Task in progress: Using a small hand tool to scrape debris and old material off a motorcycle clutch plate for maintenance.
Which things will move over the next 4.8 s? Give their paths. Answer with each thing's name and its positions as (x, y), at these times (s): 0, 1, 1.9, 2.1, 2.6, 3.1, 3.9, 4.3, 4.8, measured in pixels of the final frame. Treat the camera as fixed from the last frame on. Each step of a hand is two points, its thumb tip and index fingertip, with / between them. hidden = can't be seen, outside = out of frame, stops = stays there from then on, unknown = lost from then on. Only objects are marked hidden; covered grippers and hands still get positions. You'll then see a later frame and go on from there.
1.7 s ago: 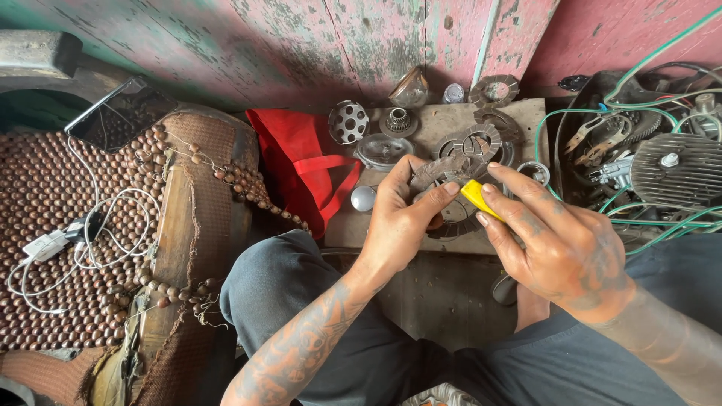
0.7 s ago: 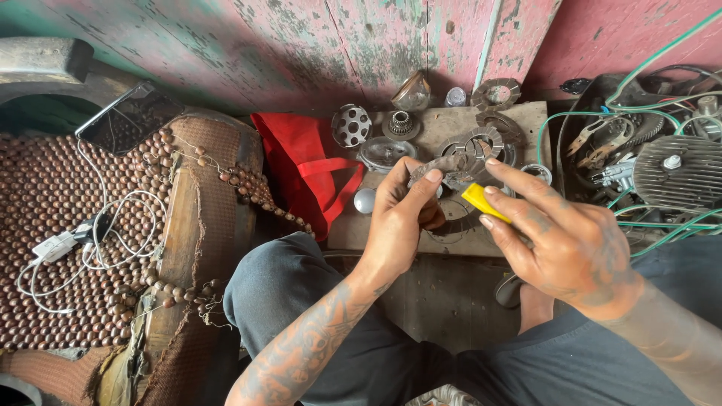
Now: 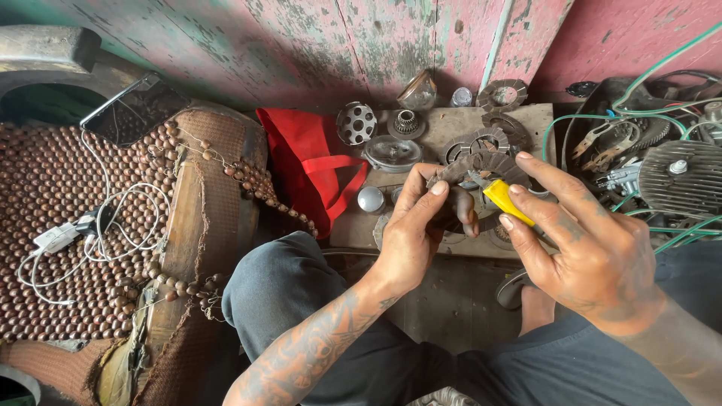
brown ring-shaped clutch plate: (478, 189) (473, 201) (466, 201) (461, 201) (455, 205) (457, 207) (465, 211) (465, 213) (473, 208)
yellow and grey utility knife: (513, 205) (512, 214) (503, 217) (499, 219) (497, 215) (498, 215) (500, 228) (500, 231) (506, 226)
left hand: (443, 185)/(449, 188) (449, 188)/(461, 184) (469, 198)/(445, 204) (466, 199)/(449, 205) (466, 197)/(441, 211) (466, 195)/(439, 218) (468, 209)/(453, 203) (470, 214)/(453, 203) (478, 209)/(457, 208)
right hand: (508, 210)/(514, 192) (509, 223)/(508, 200) (502, 225)/(501, 205) (497, 227)/(498, 209) (499, 223)/(498, 201) (499, 223)/(500, 202) (502, 232)/(493, 213) (502, 237)/(498, 220) (506, 233)/(508, 218)

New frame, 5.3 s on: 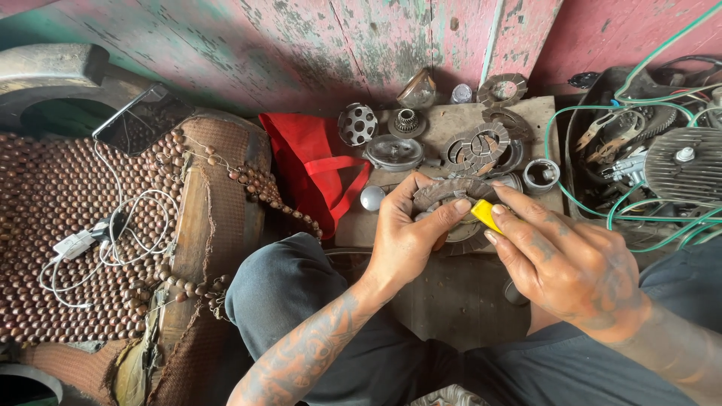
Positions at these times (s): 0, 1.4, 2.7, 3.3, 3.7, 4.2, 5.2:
brown ring-shaped clutch plate: (460, 203) (460, 214) (465, 208) (466, 186) (480, 195) (471, 206) (465, 205)
yellow and grey utility knife: (494, 221) (496, 231) (508, 224) (530, 207) (529, 207) (515, 224) (501, 225)
left hand: (463, 203)/(446, 207) (464, 217)/(450, 203) (478, 207)/(448, 217) (425, 168)/(429, 185) (436, 191)/(450, 194) (470, 210)/(454, 202) (467, 205)/(439, 210)
right hand: (493, 227)/(491, 211) (494, 238)/(493, 220) (508, 234)/(509, 218) (524, 219)/(514, 196) (526, 226)/(517, 194) (508, 230)/(514, 204) (492, 228)/(501, 206)

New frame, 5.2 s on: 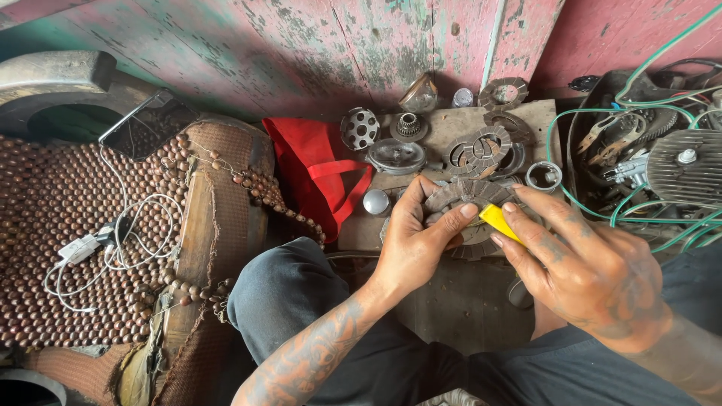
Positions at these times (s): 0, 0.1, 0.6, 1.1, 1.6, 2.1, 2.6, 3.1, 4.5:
brown ring-shaped clutch plate: (469, 208) (467, 208) (458, 217) (458, 216) (451, 221) (438, 227) (452, 221) (458, 213) (461, 213)
yellow and grey utility knife: (505, 227) (504, 225) (494, 224) (493, 234) (483, 235) (477, 232) (489, 239) (493, 219) (496, 226)
left hand: (471, 207)/(444, 212) (471, 205)/(440, 215) (462, 206)/(423, 224) (461, 217)/(433, 215) (454, 218)/(424, 224) (445, 216)/(407, 237) (458, 224)/(433, 219) (463, 206)/(428, 219) (468, 209)/(436, 216)
right hand: (497, 230)/(505, 208) (496, 231)/(506, 210) (490, 234)/(497, 212) (491, 238)/(489, 220) (481, 241)/(483, 225) (477, 245)/(481, 219) (488, 243)/(486, 224) (496, 229)/(495, 206) (492, 233)/(497, 212)

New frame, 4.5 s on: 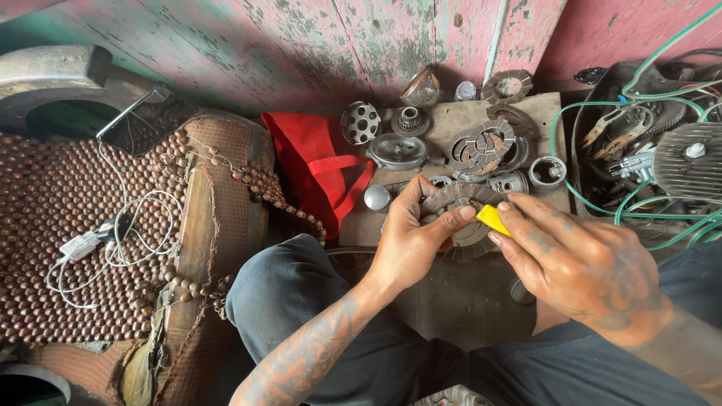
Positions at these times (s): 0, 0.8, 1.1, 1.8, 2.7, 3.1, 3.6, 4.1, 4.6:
brown ring-shaped clutch plate: (464, 211) (466, 214) (464, 215) (466, 217) (475, 207) (478, 195) (457, 169) (448, 169) (436, 178)
yellow and grey utility knife: (500, 224) (507, 231) (501, 230) (501, 231) (520, 224) (557, 199) (552, 196) (545, 193) (537, 189)
left hand: (471, 207)/(437, 214) (471, 218)/(446, 206) (469, 215)/(435, 211) (473, 215)/(441, 223) (444, 181)/(443, 196) (484, 159)/(447, 184) (444, 146)/(440, 156) (425, 144)/(434, 142) (397, 155)/(403, 167)
right hand: (495, 231)/(501, 210) (502, 236)/(505, 214) (499, 236)/(503, 216) (496, 241)/(501, 217) (511, 238)/(500, 213) (557, 212)/(550, 183) unknown

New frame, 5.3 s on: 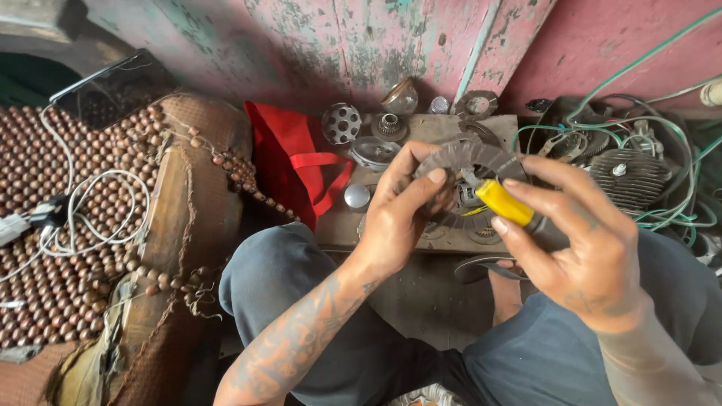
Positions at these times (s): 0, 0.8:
brown ring-shaped clutch plate: (472, 184) (502, 143)
yellow and grey utility knife: (510, 206) (529, 174)
left hand: (441, 171)/(444, 170) (501, 142)/(481, 144)
right hand: (503, 215)/(512, 186) (526, 181)/(536, 159)

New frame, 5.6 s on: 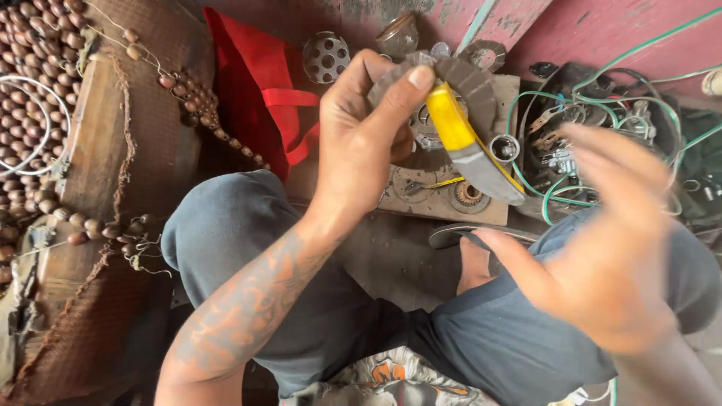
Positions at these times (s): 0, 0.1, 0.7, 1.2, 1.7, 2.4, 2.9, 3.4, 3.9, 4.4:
brown ring-shaped clutch plate: (434, 104) (442, 111) (466, 119) (491, 114) (490, 121) (491, 134) (496, 137) (497, 136) (499, 137) (489, 139)
yellow and grey utility knife: (465, 143) (470, 148) (530, 169) (516, 173) (493, 173) (496, 176) stops
left hand: (422, 75)/(392, 107) (429, 83)/(398, 114) (454, 90)/(440, 113) (477, 93)/(462, 101) (483, 114)/(458, 113) (489, 127)/(457, 130) (501, 126)/(453, 136) (498, 127)/(463, 133) (501, 128)/(462, 137) (495, 125)/(447, 138)
right hand: (483, 236)/(578, 156) (451, 208)/(521, 130) (530, 223)/(546, 157) (518, 209)/(543, 150) (491, 199)/(510, 158) (494, 206)/(509, 166) (504, 210)/(520, 168) (501, 212)/(517, 168) stops

